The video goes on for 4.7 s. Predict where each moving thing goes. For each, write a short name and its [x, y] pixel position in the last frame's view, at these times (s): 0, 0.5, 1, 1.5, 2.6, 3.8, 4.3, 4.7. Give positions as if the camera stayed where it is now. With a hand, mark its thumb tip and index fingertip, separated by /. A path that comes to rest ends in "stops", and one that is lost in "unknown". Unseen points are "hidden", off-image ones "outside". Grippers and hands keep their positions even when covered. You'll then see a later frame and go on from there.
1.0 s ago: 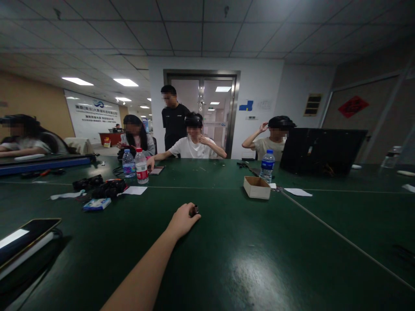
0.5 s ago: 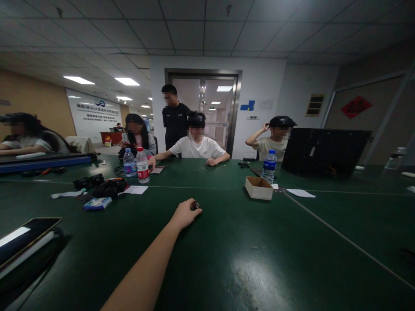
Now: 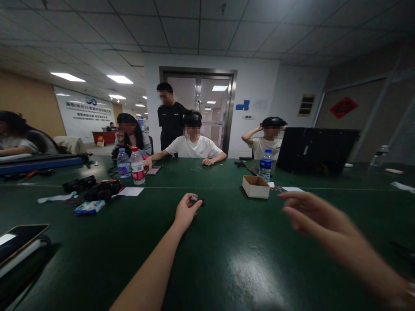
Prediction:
small black and silver USB device: [195, 200] [197, 202] [200, 201] [202, 203] [205, 202] stops
left hand: [201, 202]/[197, 198] [199, 199]/[198, 199] [202, 196]/[199, 201] [202, 198]/[201, 201] [203, 202]/[201, 200] [202, 198]/[199, 195] [202, 200]/[201, 197] [202, 198]/[200, 207]
right hand: [265, 209]/[261, 200] [199, 197]/[199, 200] [202, 199]/[204, 198] [203, 203]/[205, 199] [205, 197]/[208, 204] stops

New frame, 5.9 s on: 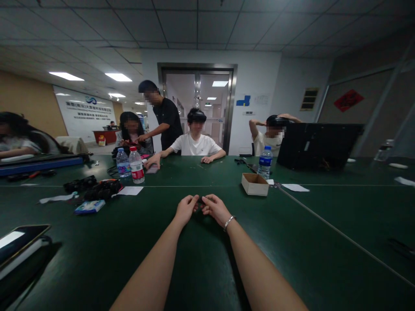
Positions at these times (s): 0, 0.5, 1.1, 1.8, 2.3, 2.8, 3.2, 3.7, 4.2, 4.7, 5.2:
left hand: [199, 196]/[198, 203] [201, 198]/[200, 195] [202, 199]/[201, 201] [202, 198]/[201, 200] [202, 198]/[202, 198] [202, 198]/[201, 198] [203, 201]/[201, 199] [204, 195]/[201, 190] stops
right hand: [202, 198]/[205, 199] [204, 196]/[205, 199] [203, 199]/[206, 199] [202, 198]/[204, 198] [203, 194]/[204, 198] [203, 199]/[204, 198] [205, 195]/[204, 200] stops

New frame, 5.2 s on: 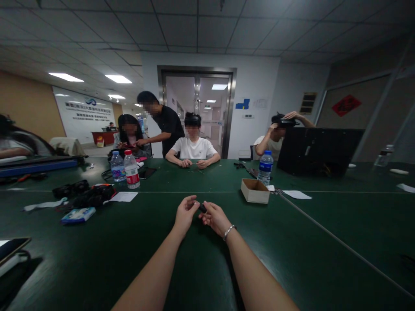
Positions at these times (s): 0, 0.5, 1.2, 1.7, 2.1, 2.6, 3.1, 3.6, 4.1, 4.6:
left hand: [200, 203]/[196, 196] [199, 206]/[195, 198] [198, 205]/[195, 200] [199, 206]/[197, 201] [200, 207]/[199, 203] [200, 208]/[198, 204] [199, 207]/[198, 204] [200, 207]/[198, 202] [198, 206]/[198, 205] [197, 203]/[199, 207]
right hand: [204, 201]/[203, 206] [204, 201]/[203, 207] [203, 202]/[203, 208] [203, 201]/[203, 207] [203, 202]/[203, 207] [203, 202]/[203, 208] [202, 202]/[203, 208] [203, 202]/[203, 207] [200, 206]/[202, 207] [200, 209]/[202, 206]

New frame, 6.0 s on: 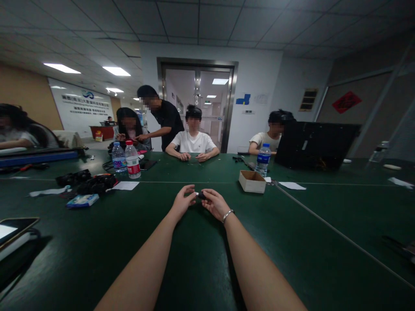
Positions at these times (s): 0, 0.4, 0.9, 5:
small black and silver USB device: [200, 195] [200, 196] [198, 195] [211, 199]
right hand: [203, 192]/[204, 191] [202, 193]/[203, 192] [201, 194]/[203, 191] [205, 207]/[208, 202]

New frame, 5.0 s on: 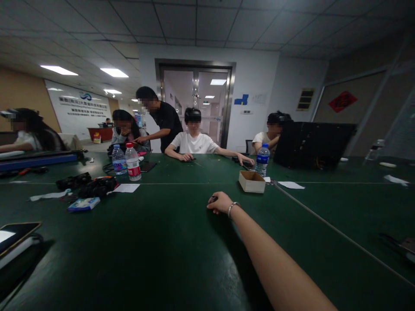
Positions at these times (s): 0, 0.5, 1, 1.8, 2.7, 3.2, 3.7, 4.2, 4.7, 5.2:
small black and silver USB device: [212, 200] [208, 196] [207, 196] [202, 196] [202, 198] [203, 196] stops
right hand: [206, 208]/[209, 203] [202, 204]/[205, 197] [200, 201]/[203, 199] [200, 201]/[201, 196] [204, 200]/[204, 192] [204, 199]/[204, 192] [204, 195]/[204, 193] stops

